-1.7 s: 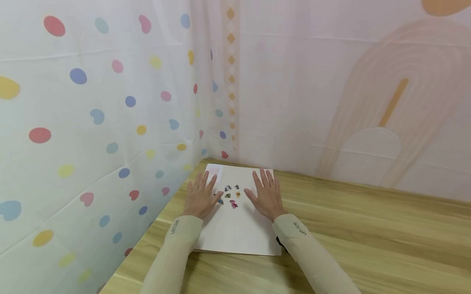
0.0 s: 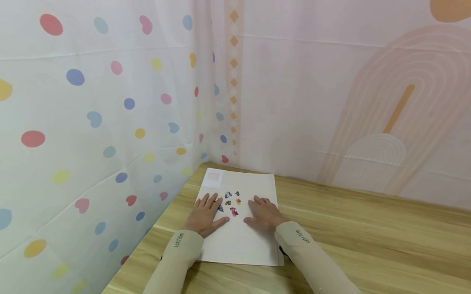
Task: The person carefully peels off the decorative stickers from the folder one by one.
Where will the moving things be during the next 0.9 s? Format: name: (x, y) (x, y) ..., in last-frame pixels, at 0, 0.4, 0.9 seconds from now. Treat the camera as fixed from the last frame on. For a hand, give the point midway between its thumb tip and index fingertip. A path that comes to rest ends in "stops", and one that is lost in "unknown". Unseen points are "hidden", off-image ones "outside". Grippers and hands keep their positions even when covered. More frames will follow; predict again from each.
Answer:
right hand: (236, 209) (234, 211) (225, 208)

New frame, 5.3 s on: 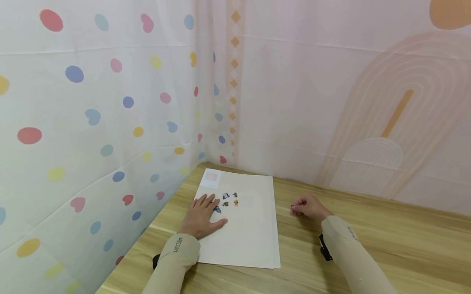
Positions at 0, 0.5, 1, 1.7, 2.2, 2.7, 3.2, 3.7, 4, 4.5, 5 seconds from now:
right hand: (281, 208) (282, 209) (282, 209) (282, 211) (276, 199) (242, 195) (228, 198) (226, 201) stops

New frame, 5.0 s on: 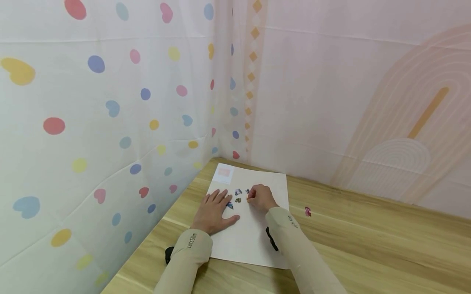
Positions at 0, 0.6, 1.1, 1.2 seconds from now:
orange sticker: (249, 200) (255, 201) (272, 197) hidden
right hand: (238, 199) (245, 197) (262, 194) unknown

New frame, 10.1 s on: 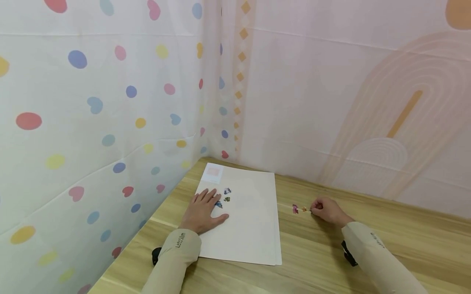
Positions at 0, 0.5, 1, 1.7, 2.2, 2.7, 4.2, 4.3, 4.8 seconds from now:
right hand: (300, 210) (300, 210) (281, 197) (221, 197) (219, 198) (220, 199) (218, 199) (219, 199) (225, 196)

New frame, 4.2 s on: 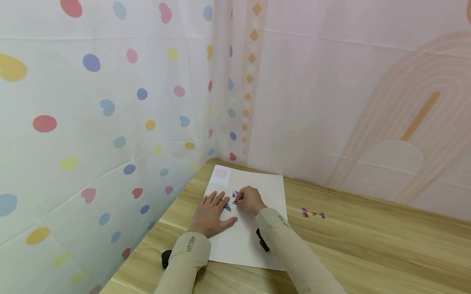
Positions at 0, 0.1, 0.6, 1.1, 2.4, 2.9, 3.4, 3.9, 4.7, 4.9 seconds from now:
dark green sticker: (235, 202) (235, 202) (242, 200) (283, 198) (332, 215) stops
right hand: (227, 202) (227, 202) (234, 199) (273, 197) (320, 213) (319, 215) (320, 216) (320, 215) (269, 190) (251, 190)

